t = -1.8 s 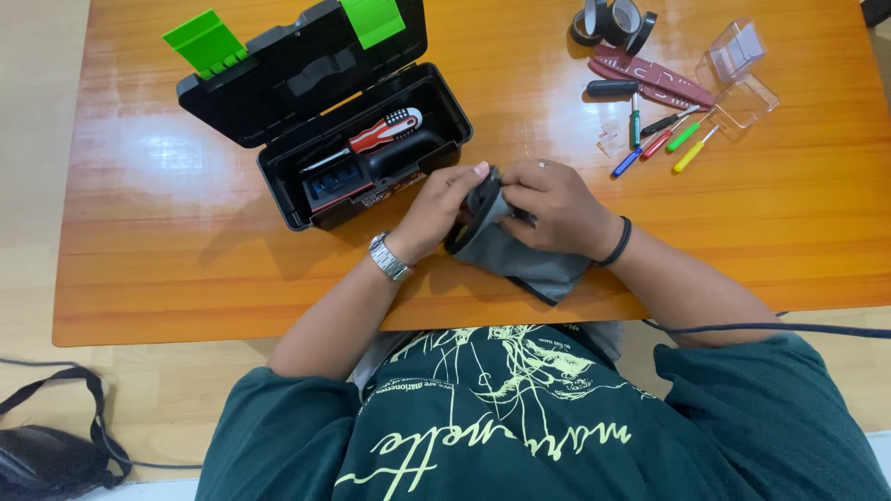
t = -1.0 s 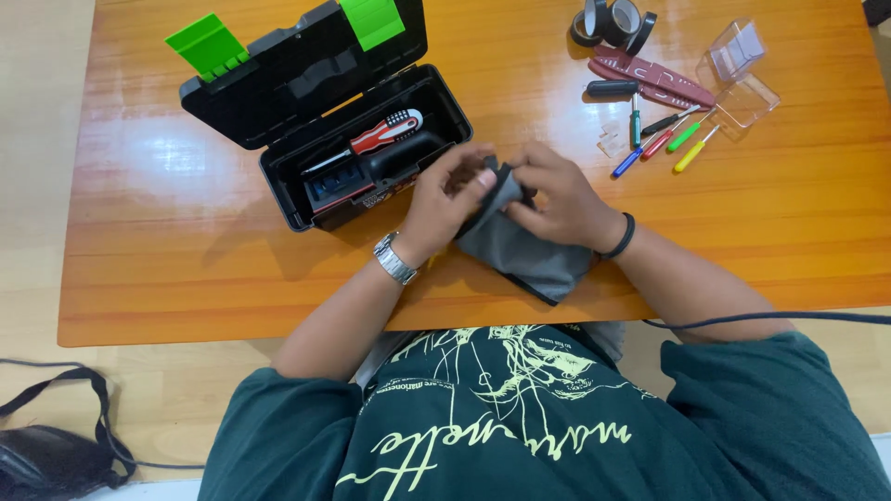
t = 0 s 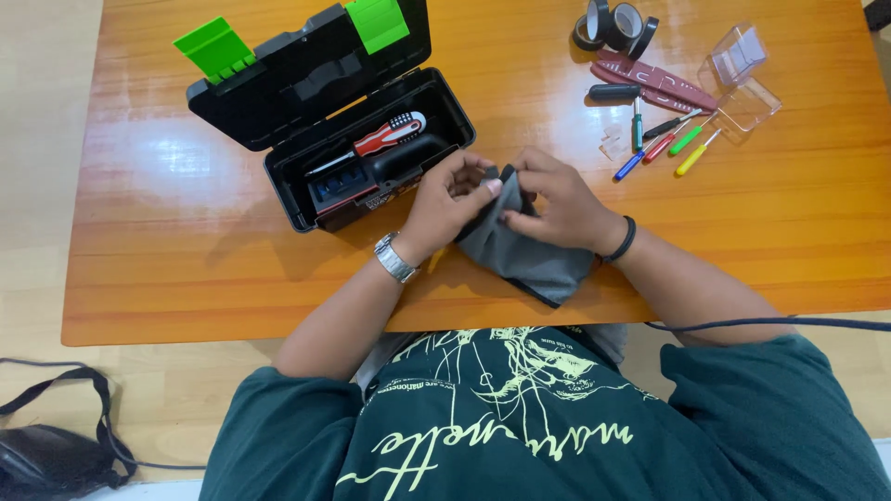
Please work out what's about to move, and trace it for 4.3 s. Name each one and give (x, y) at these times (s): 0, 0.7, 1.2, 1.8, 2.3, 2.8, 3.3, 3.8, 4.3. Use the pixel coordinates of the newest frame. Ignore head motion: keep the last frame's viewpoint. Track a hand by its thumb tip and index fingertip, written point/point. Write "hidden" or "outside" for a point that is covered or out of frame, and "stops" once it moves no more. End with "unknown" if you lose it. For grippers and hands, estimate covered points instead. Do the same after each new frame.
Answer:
black electrical tape roll: (489, 182) (490, 177) (494, 176) (496, 177) (495, 180) (486, 188) (493, 176) (500, 168) (490, 180)
left hand: (495, 181)/(494, 161) (491, 184)/(491, 162) (496, 188)/(497, 151) (499, 189)/(499, 151) (491, 184)/(496, 150) (488, 162)/(489, 192) (500, 190)/(503, 169) (508, 195)/(504, 164) (492, 183)/(493, 151)
right hand: (500, 210)/(515, 204) (499, 204)/(526, 203) (506, 196)/(522, 198) (503, 196)/(522, 202) (502, 202)/(524, 204) (500, 208)/(520, 205) (506, 198)/(516, 195) (513, 191)/(517, 193) (507, 202)/(516, 204)

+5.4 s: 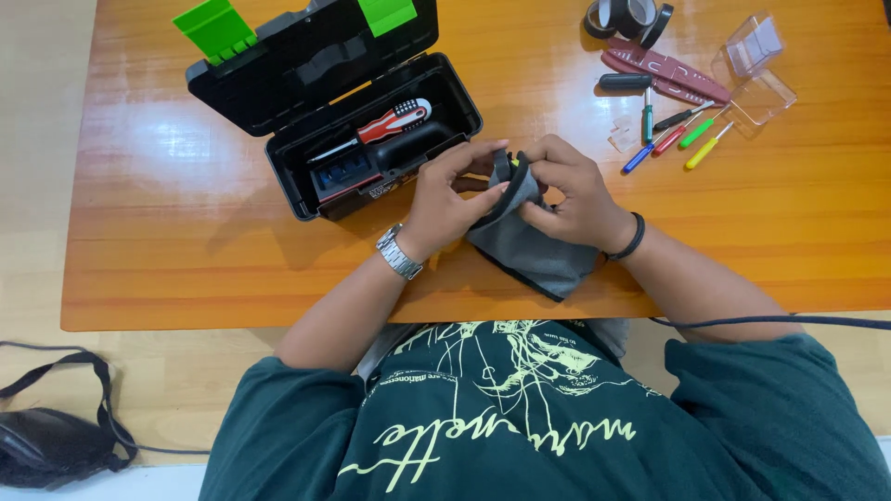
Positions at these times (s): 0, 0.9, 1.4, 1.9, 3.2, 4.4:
left hand: (508, 180)/(505, 139) (505, 178)/(500, 150) (510, 182)/(505, 136) (508, 177)/(506, 154) (491, 166)/(507, 173) (504, 174)/(504, 137)
right hand: (516, 190)/(525, 195) (518, 193)/(533, 196) (516, 190)/(542, 199) (522, 195)/(544, 202) (517, 199)/(536, 205) (522, 189)/(540, 197)

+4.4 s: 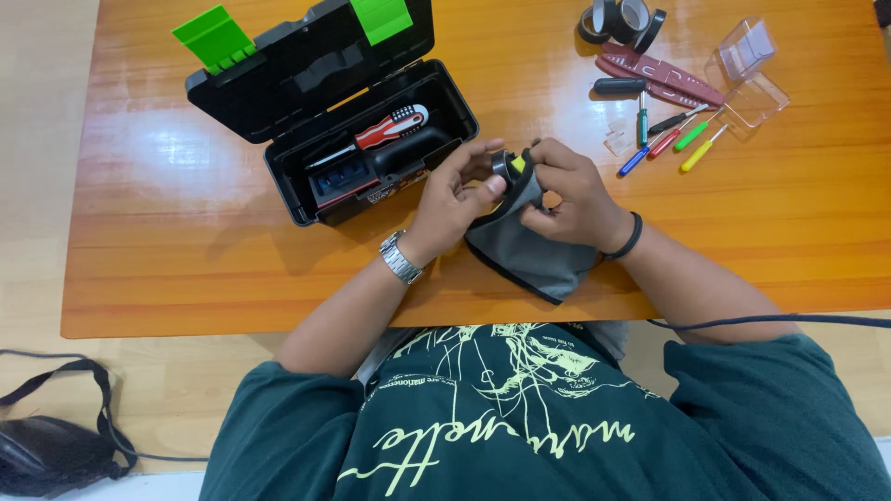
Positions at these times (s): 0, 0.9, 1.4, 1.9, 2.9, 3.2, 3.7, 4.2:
left hand: (501, 177)/(501, 141) (485, 160)/(503, 179) (507, 183)/(509, 152) (480, 159)/(507, 158) (505, 186)/(508, 144) (478, 164)/(501, 160) (490, 171)/(504, 162) (510, 183)/(503, 143)
right hand: (519, 191)/(537, 200) (523, 199)/(530, 206) (521, 196)/(528, 204) (521, 199)/(531, 203) (522, 196)/(529, 205) (521, 196)/(535, 205) (520, 194)/(537, 202) (521, 189)/(524, 187)

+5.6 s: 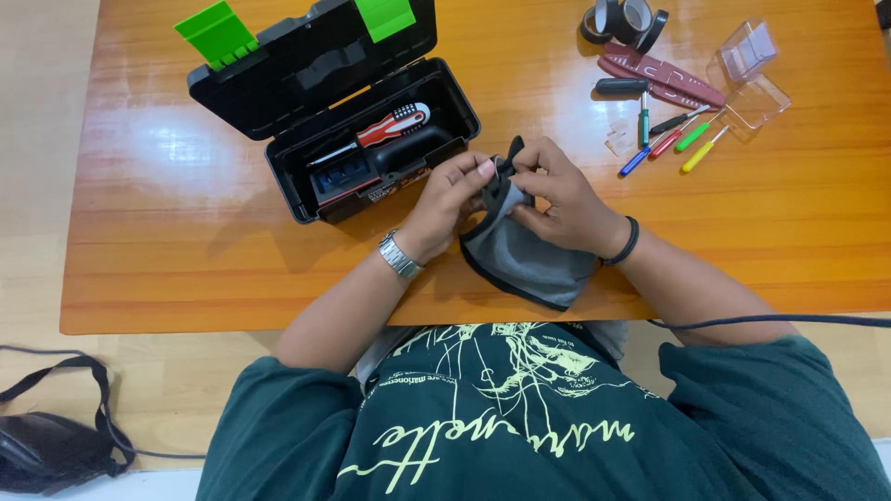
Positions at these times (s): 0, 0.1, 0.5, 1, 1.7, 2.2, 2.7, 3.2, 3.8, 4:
gray and yellow cleaning cloth with black trim: (523, 255) (525, 255) (526, 253) (531, 255) (526, 252) (533, 191) stops
black electrical tape roll: (497, 180) (493, 181) (499, 171) (501, 170) (489, 175) (398, 109) (417, 128) (420, 138) (418, 142) (427, 147)
left hand: (491, 166)/(501, 169) (484, 161)/(495, 181) (503, 176)/(506, 150) (509, 182)/(496, 128) (477, 150)/(497, 161) (416, 128)/(376, 65) (437, 141)/(427, 111) (438, 150)/(420, 127) (431, 151)/(406, 139) (412, 165)/(395, 160)
right hand: (499, 195)/(503, 196) (502, 200)/(497, 197) (507, 188)/(511, 190) (509, 186)/(516, 191) (506, 194)/(505, 180) (566, 123)/(567, 131) (568, 114)/(564, 108) (567, 119)/(561, 108) (565, 121)/(561, 114) (564, 123)/(562, 119)

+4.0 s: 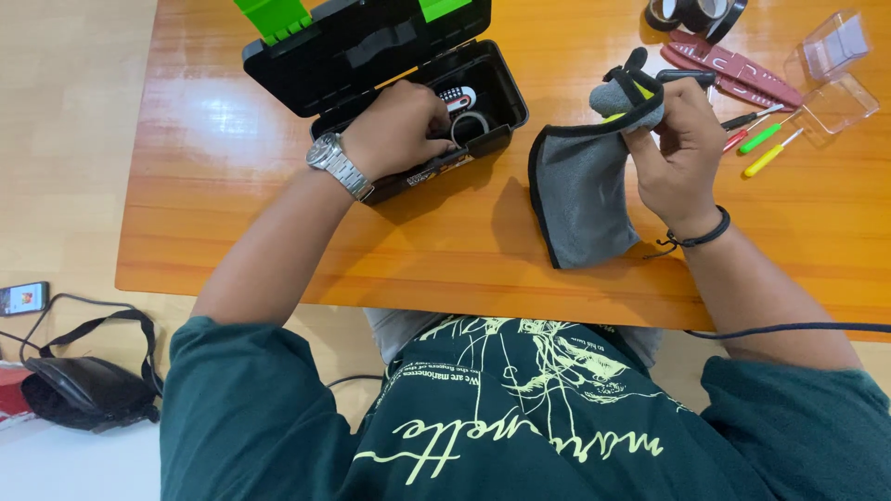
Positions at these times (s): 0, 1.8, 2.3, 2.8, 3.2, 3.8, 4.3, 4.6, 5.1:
gray and yellow cleaning cloth with black trim: (586, 178) (671, 231) (665, 234) (669, 225) (657, 172) (600, 217) (603, 233) stops
black electrical tape roll: (727, 21) (727, 21) (680, 58) (627, 100) (572, 143) (560, 148) (559, 144) (545, 151) (545, 151)
left hand: (454, 146)/(437, 140) (707, 17)/(699, 30) unknown
right hand: (623, 111)/(621, 106) (620, 207)/(593, 209) (603, 208)/(584, 214) (626, 193)/(609, 191) (653, 105)/(634, 95) (582, 169)/(569, 151) (566, 161)/(562, 166) (572, 141)/(556, 137) (574, 157)/(561, 140)

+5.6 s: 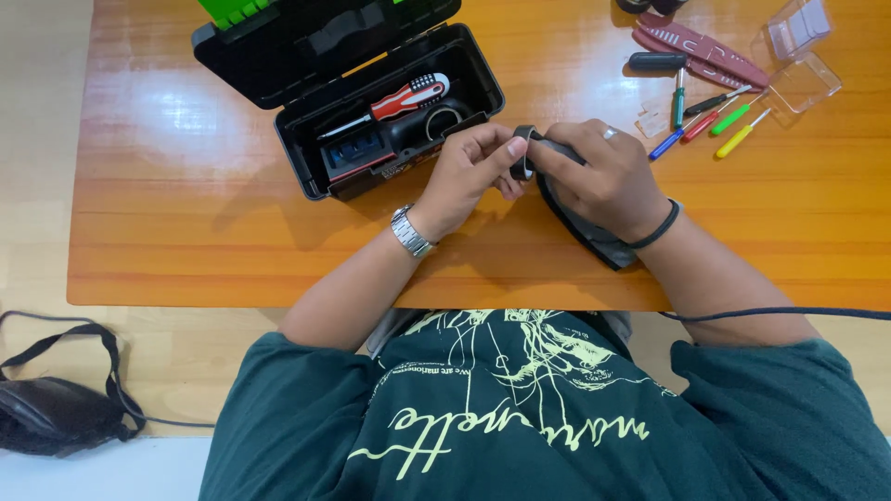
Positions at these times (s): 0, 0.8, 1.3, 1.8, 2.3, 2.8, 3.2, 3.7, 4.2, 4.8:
black electrical tape roll: (522, 153) (532, 155) (536, 141) (527, 144) (530, 144) (526, 146) (529, 160) (524, 152) stops
left hand: (522, 141)/(531, 144) (537, 172)/(541, 123) (537, 177)/(531, 98) (531, 163)/(530, 108) (530, 170)/(535, 112) (532, 164)/(537, 117) (533, 181)/(540, 127) (524, 147)/(533, 119) (523, 163)/(527, 110) (526, 173)/(533, 110)
right hand: (549, 153)/(530, 144) (553, 167)/(530, 158) (537, 164)/(538, 155) (524, 172)/(518, 159) (538, 167)/(520, 141) (531, 174)/(513, 161) (538, 181)/(526, 175) (525, 171)/(523, 163) (526, 175)/(520, 154) (535, 159)/(522, 154)

